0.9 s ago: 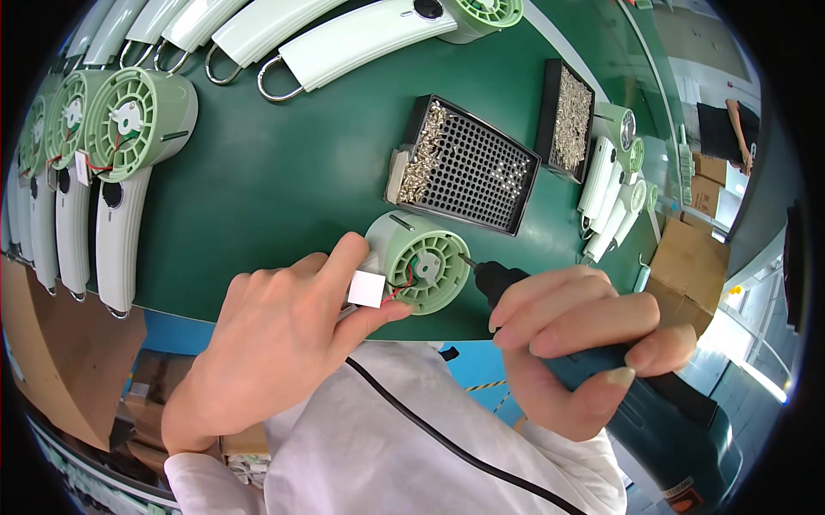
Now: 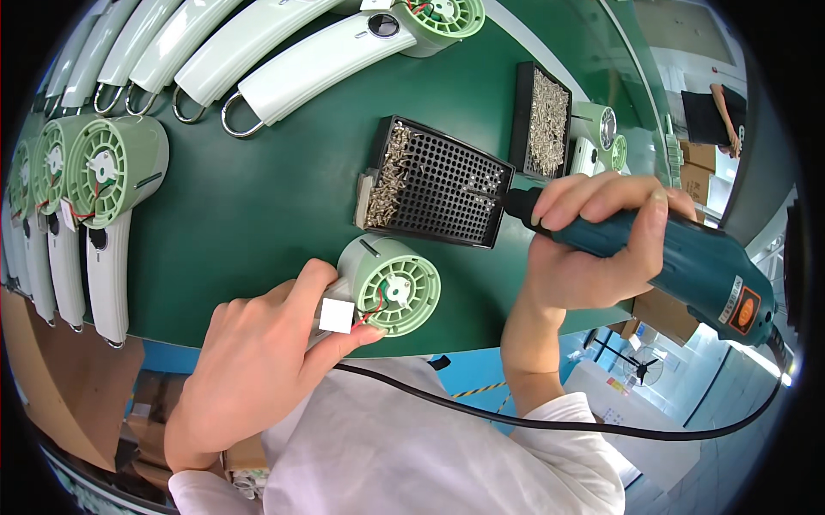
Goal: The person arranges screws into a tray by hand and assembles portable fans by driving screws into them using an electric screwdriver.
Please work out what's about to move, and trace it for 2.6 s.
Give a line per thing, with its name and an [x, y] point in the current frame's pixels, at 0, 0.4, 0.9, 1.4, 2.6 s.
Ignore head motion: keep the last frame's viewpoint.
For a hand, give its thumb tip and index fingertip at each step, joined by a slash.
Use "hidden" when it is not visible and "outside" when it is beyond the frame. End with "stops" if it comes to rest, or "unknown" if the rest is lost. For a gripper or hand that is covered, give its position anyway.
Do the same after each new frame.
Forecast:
teal electric screwdriver: [651, 251] [650, 244] [602, 416] [555, 435] [543, 457]
right hand: [658, 202]/[671, 176] [641, 194]/[655, 166] [660, 505]/[701, 447] outside/[666, 484] outside/[628, 484]

